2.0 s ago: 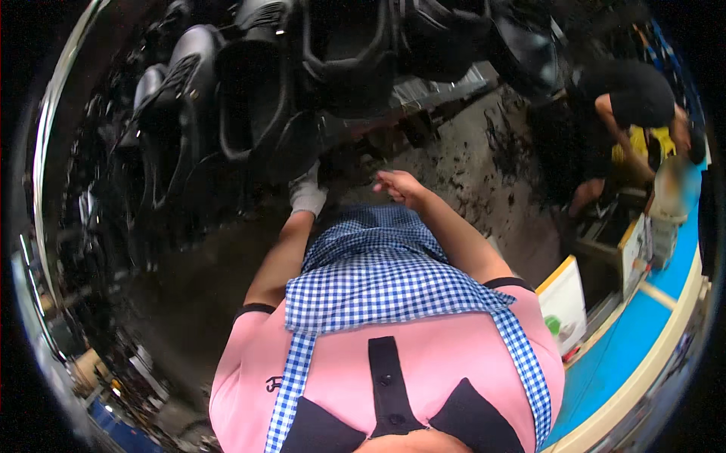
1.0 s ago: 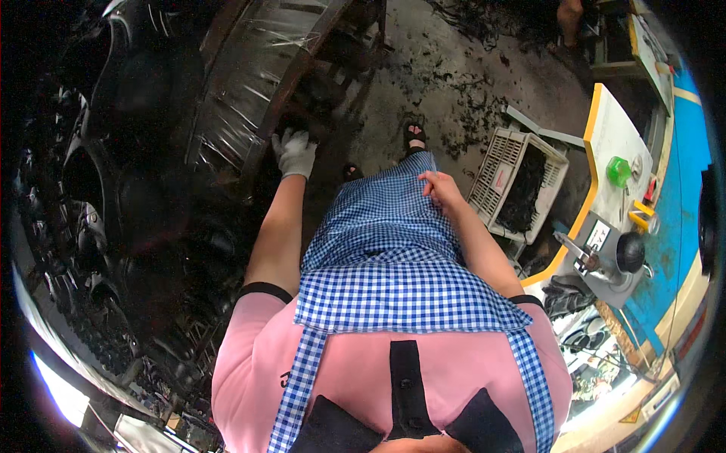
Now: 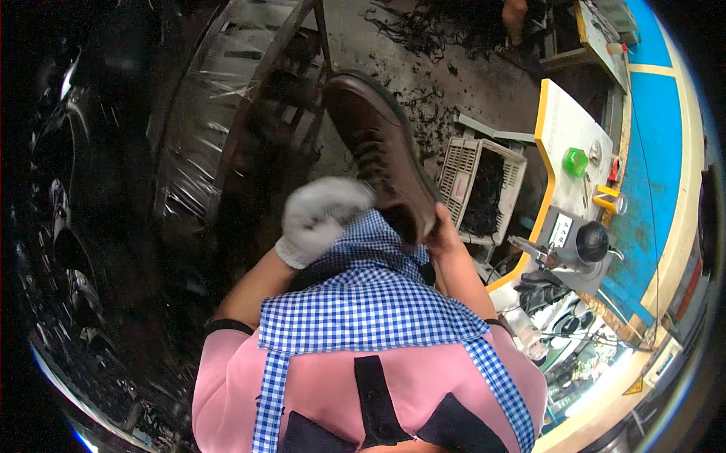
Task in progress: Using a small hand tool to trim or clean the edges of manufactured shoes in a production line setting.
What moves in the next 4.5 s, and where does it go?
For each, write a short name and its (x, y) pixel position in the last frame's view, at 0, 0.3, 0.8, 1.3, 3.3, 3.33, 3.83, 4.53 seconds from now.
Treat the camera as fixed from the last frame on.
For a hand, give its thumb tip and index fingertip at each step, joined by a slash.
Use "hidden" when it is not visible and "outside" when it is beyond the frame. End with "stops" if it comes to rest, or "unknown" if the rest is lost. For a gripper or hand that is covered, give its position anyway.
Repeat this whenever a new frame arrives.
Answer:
brown leather shoe: (380, 153) (397, 184) (397, 188) (393, 193) (236, 147) stops
brown leather shoe: hidden hidden hidden hidden (284, 90) (284, 90) (343, 164) (363, 185)
small trimming knife: hidden hidden hidden hidden (342, 134) (343, 138) (381, 166) (375, 179)
left hand: (354, 227)/(362, 197) (357, 169)/(337, 111) (369, 170)/(342, 115) (366, 183)/(336, 132) (280, 148)/(262, 125) (280, 152)/(264, 127) (332, 184)/(319, 165) (364, 190)/(351, 169)
right hand: (436, 203)/(413, 196) (434, 204)/(414, 190) (414, 203)/(403, 179) (397, 186)/(381, 186) (339, 142)/(337, 149) (339, 144)/(337, 151) (364, 183)/(367, 148) (384, 178)/(378, 174)

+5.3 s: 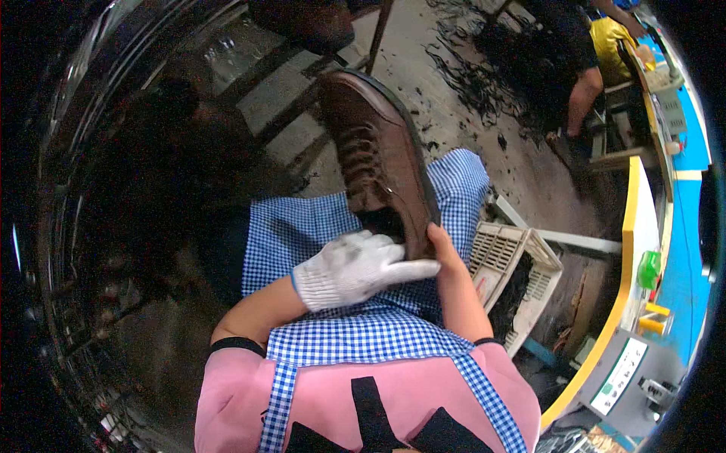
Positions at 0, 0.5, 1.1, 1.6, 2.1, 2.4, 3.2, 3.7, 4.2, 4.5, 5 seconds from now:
brown leather shoe: (380, 159) (376, 223) (384, 211) (368, 198) (370, 194) (374, 224) (424, 246) stops
small trimming knife: hidden hidden hidden hidden (412, 175) (422, 195) (444, 250) (446, 243) (450, 238) (451, 240) (446, 238)
left hand: (385, 277)/(429, 261) (358, 229)/(332, 151) (305, 166)/(305, 147) (294, 235)/(300, 212) (326, 258)/(356, 255) (335, 226)/(318, 185) (412, 264)/(417, 252) (405, 268)/(418, 241) (421, 242)/(413, 248) stops
right hand: (427, 226)/(409, 215) (434, 236)/(414, 214) (444, 227)/(414, 220) (455, 159)/(427, 157) (400, 177)/(398, 167) (395, 210)/(395, 181) (469, 278)/(458, 260) (473, 267)/(462, 247) (473, 260)/(464, 245) (475, 264)/(464, 248) (469, 262)/(457, 246)

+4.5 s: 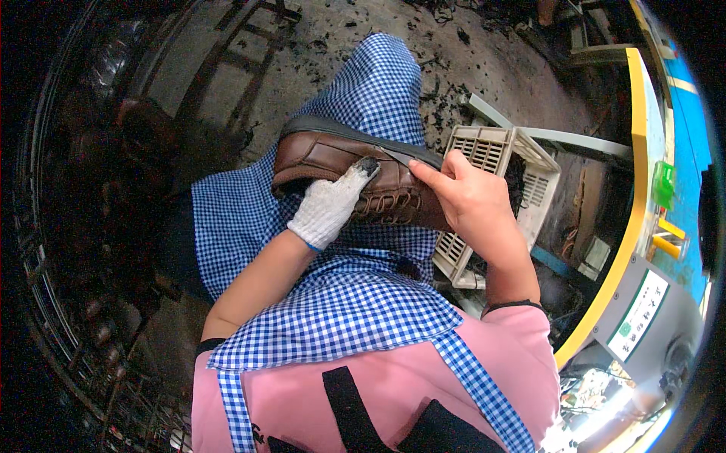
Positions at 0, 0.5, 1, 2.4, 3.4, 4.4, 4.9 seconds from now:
brown leather shoe: (354, 172) (354, 171) (346, 175) (323, 178) (303, 189) (275, 179) (275, 183)
small trimming knife: (400, 159) (392, 157) (383, 143) (381, 173) (345, 163) (358, 152) (330, 161)
left hand: (366, 167)/(363, 173) (364, 170)/(362, 175) (367, 174)/(365, 175) (348, 190)/(351, 172) (360, 213)/(367, 192) (289, 210)/(315, 177) (300, 208)/(314, 172)
right hand: (441, 185)/(420, 166) (432, 184)/(410, 166) (418, 174)/(403, 152) (422, 205)/(397, 183) (382, 183)/(377, 169) (402, 178)/(382, 156) (385, 204)/(350, 174)

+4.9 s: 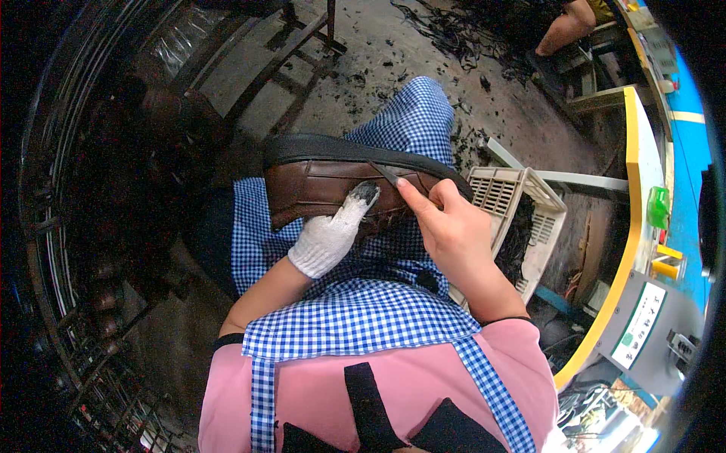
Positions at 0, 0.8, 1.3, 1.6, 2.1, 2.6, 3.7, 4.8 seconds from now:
brown leather shoe: (352, 181) (332, 175) (296, 184) (264, 138) (178, 42) (166, 36) stops
brown leather shoe: hidden hidden outside outside outside outside (353, 159) (355, 101)
small trimming knife: (389, 176) (392, 187) (325, 171) (404, 135) hidden hidden hidden hidden
left hand: (349, 217)/(369, 185) (351, 209)/(356, 189) (349, 213)/(354, 192) (292, 162)/(300, 136) (170, 91)/(150, 56) outside (308, 150)/(256, 68) (322, 187)/(326, 142)
right hand: (429, 216)/(406, 187) (403, 197)/(398, 165) (366, 179)/(358, 162) (382, 150)/(391, 113) (232, 56)/(243, 58) (293, 57)/(281, 62) (443, 165)/(412, 165) (417, 81)/(408, 89)

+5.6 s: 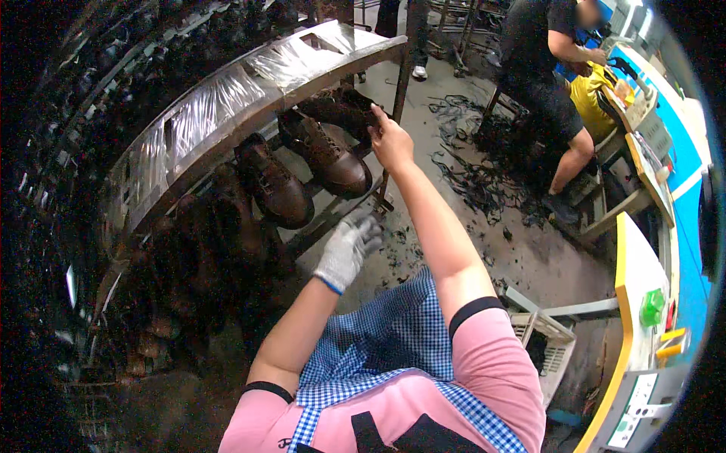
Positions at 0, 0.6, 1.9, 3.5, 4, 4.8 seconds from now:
brown leather shoe: (344, 111) (423, 218) (392, 332) (405, 315) (402, 302) (375, 347)
small trimming knife: hidden (440, 227) (468, 261) (466, 262) (450, 280) (402, 305)
left hand: (364, 225)/(364, 214) (413, 253)/(422, 203) (385, 311)/(389, 292) (348, 283)/(369, 280) (343, 319)/(348, 304) (376, 321)/(372, 282)
right hand: (373, 129)/(376, 115) (442, 233)/(453, 229) (460, 259)/(465, 246) (447, 279)/(451, 263) (417, 297)/(435, 277) (424, 322)/(412, 309)

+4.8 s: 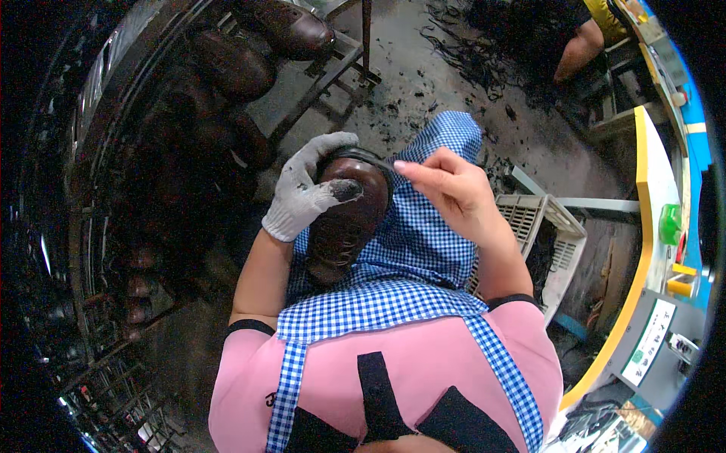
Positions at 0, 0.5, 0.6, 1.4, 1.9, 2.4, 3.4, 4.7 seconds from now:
brown leather shoe: (346, 213) (349, 222) (349, 222) (345, 220) (347, 218) (330, 197) (390, 82) (335, 14)
small trimming knife: (388, 165) (393, 180) (396, 182) (388, 181) (382, 175) (454, 190) hidden hidden
left hand: (358, 188)/(349, 142) (366, 199)/(355, 152) (366, 199)/(355, 152) (363, 200)/(352, 152) (365, 200)/(354, 153) (320, 161)/(309, 126) (347, 183)/(337, 147) (342, 180)/(340, 170)
right hand: (419, 187)/(401, 168) (439, 202)/(410, 185) (443, 203)/(412, 186) (438, 202)/(408, 185) (431, 200)/(405, 183) (430, 202)/(431, 175) (403, 141)/(410, 114) (403, 203)/(403, 158)

